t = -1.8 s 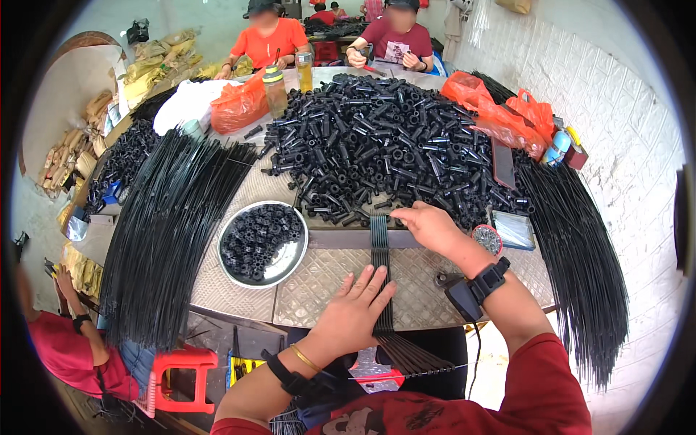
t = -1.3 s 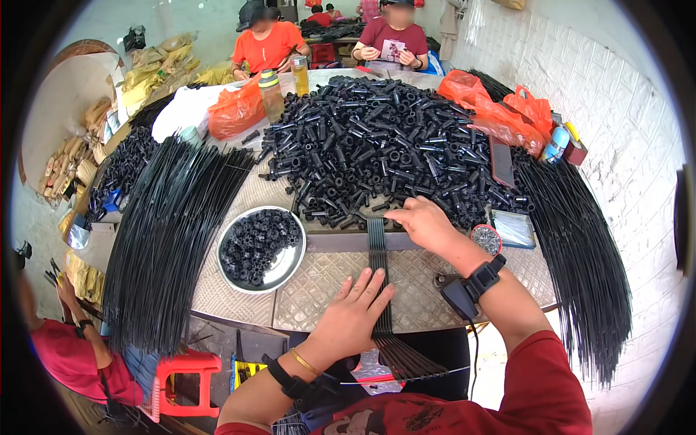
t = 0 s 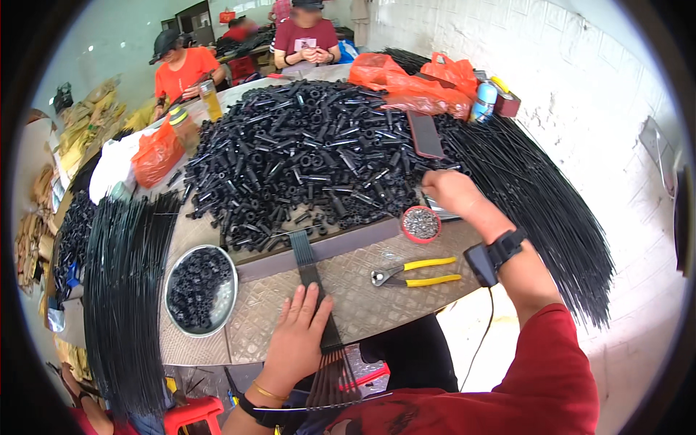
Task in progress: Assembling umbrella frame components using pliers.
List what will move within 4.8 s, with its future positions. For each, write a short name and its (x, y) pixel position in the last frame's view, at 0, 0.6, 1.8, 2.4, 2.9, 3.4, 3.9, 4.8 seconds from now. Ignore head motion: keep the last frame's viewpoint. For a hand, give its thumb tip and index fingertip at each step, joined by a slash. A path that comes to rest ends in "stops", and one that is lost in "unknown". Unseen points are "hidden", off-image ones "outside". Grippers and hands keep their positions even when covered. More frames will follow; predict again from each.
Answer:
bundle of black umbrella ribs: hidden (322, 319) hidden (325, 333) (324, 332) (324, 333) (324, 334) (325, 344)
right hand: (426, 192)/(429, 188) (458, 195)/(455, 192) (324, 236)/(318, 236) (320, 234)/(312, 234) (310, 234)/(307, 233) (307, 232)/(303, 232) (327, 235)/(328, 233) (335, 393)/(316, 365)

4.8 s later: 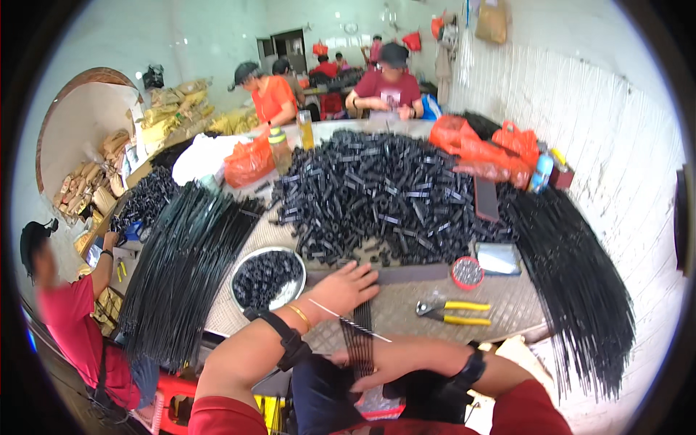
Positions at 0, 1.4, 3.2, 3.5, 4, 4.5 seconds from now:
bundle of black umbrella ribs: (360, 350) (384, 388) (405, 393) (401, 387) stops
left hand: (360, 298)/(375, 286) (378, 410)/(379, 376) (408, 355)/(415, 353) (404, 356)/(410, 353) stops
right hand: (355, 389)/(346, 365) (375, 398)/(367, 396) (425, 344)/(424, 341) (424, 342)/(423, 337) (413, 342)/(415, 340) (427, 340)/(424, 340)

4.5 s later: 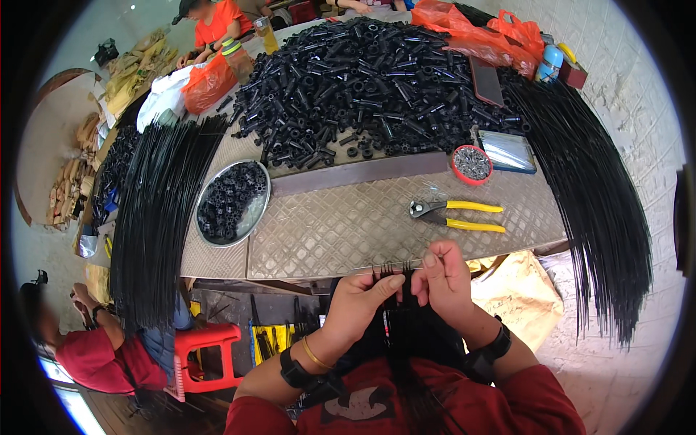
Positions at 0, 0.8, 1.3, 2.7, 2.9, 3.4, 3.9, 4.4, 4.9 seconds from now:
bundle of black umbrella ribs: (399, 321) (403, 327) (416, 335) (402, 328) (394, 332) stops
thin silver wire: (396, 271) (398, 272) hidden hidden hidden (364, 273) stops
short black plastic runner: hidden hidden hidden (330, 225) (330, 252) (337, 261) (343, 256) (336, 253) (343, 260)
long black plastic notch sleeve: hidden hidden hidden (304, 219) (310, 255) (313, 266) (320, 260) (311, 258) (317, 263)
left hand: (398, 278)/(404, 278) (406, 278)/(410, 279) (392, 260)/(394, 254) (330, 229)/(332, 223) (329, 251)/(333, 250) (332, 263)/(334, 261) (342, 258)/(346, 249) (332, 252)/(335, 250) (339, 260)/(336, 259)
right hand: (427, 257)/(424, 256) (426, 293)/(423, 290) (409, 306)/(395, 309) (391, 302)/(383, 309) (382, 306)/(377, 314) (373, 308)/(370, 314) stops

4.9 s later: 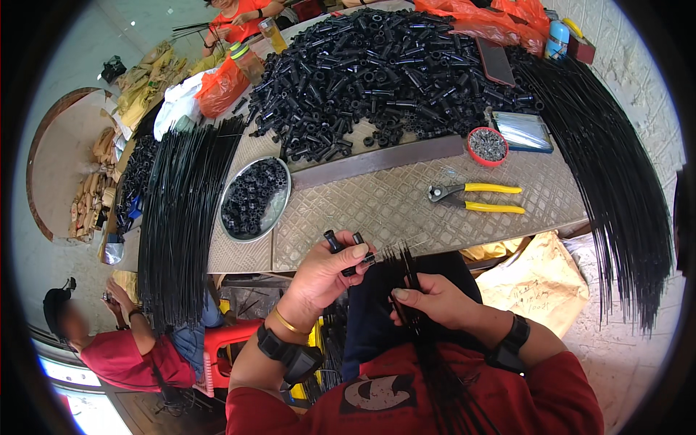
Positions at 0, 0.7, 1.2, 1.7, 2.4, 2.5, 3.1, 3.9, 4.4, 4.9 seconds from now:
bundle of black umbrella ribs: (413, 318) (412, 319) (413, 320) (417, 320) (415, 309) (414, 308) (412, 311) (402, 312) stops
short black plastic runner: (363, 247) (364, 249) (369, 252) (374, 251) (376, 248) (374, 248) (375, 251) (364, 250) (365, 252) (372, 266)
long black plastic notch sleeve: (338, 251) (341, 254) (339, 261) (343, 267) (342, 252) (340, 251) (342, 259) (337, 206) (341, 211) (352, 231)
left hand: (359, 247)/(357, 247) (361, 251)/(360, 247) (362, 262)/(363, 255) (384, 274)/(372, 241) (376, 267)/(371, 237) (374, 266)/(369, 237) (377, 274)/(368, 255) (335, 207)/(345, 198) (346, 214)/(353, 208) (359, 236)/(364, 225)
right hand: (398, 292)/(393, 300) (396, 294)/(393, 301) (397, 295)/(393, 300) (398, 297)/(393, 301) (395, 272)/(383, 269) (394, 271)/(381, 269) (395, 279)/(379, 275) (382, 276)/(372, 273) stops

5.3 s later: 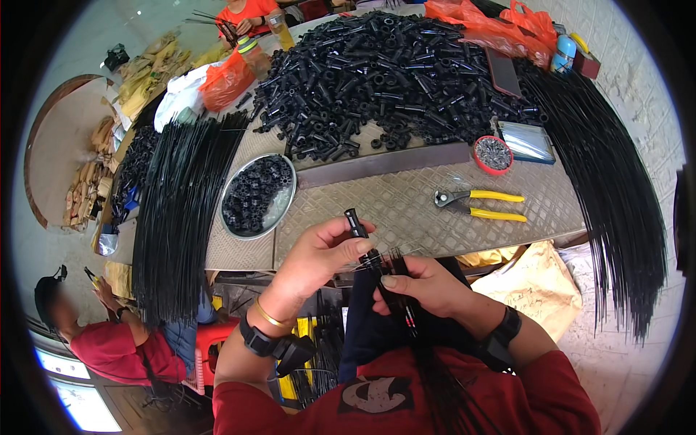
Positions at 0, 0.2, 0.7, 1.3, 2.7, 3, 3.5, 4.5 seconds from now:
bundle of black umbrella ribs: (406, 315) (406, 315) (407, 315) (410, 320) (419, 304) (418, 313) (388, 312) (360, 309)
thin silver wire: (375, 262) (374, 263) (388, 265) (399, 268) hidden hidden hidden (373, 273)
long black plastic notch sleeve: (361, 238) (357, 240) (354, 246) (353, 257) (391, 227) (386, 223) (367, 248) (336, 261)
left hand: (368, 244)/(372, 232) (363, 245)/(369, 233) (372, 287)/(353, 233) (372, 294)/(362, 268) (398, 378)/(425, 352) (396, 345)/(396, 324) (380, 280)/(369, 269) (362, 290)/(354, 269)
right hand: (387, 280)/(376, 278) (387, 281)/(373, 278) (386, 288)/(375, 285) (388, 295)/(375, 295) (405, 273)/(392, 279) (398, 265)/(385, 270) (379, 292)/(371, 269) (364, 299)/(368, 294)

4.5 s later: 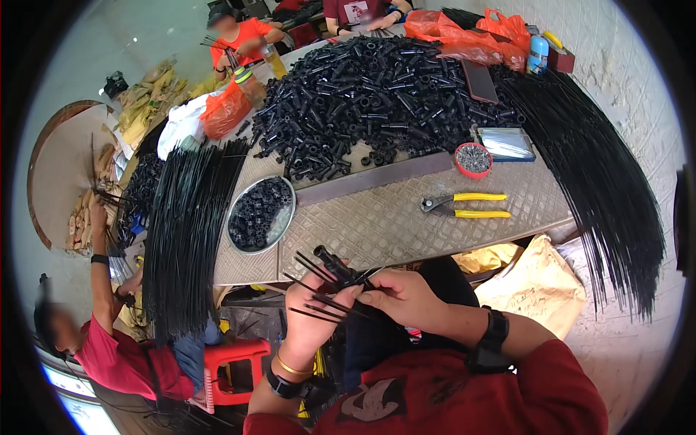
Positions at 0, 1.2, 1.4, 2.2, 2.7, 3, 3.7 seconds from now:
bundle of black umbrella ribs: (359, 308) (344, 303) (340, 304) (336, 305) (355, 305) (338, 302) (322, 311)
thin silver wire: (369, 274) hidden hidden (342, 286) (350, 291) (333, 284) (320, 291)
long black plastic notch sleeve: (334, 265) (321, 271) (315, 276) (315, 272) (318, 286) (303, 280) (283, 286)
left hand: (359, 290)/(350, 271) (373, 319)/(345, 275) (366, 305)/(347, 287) (354, 296)/(342, 285) (357, 296)/(344, 285) (352, 298)/(336, 279) (330, 308)/(312, 291)
right hand: (362, 298)/(366, 294) (346, 302)/(360, 292) (344, 304)/(352, 295) (352, 300)/(361, 293) (373, 298)/(368, 279) (363, 294)/(358, 278) (347, 301)/(343, 292)

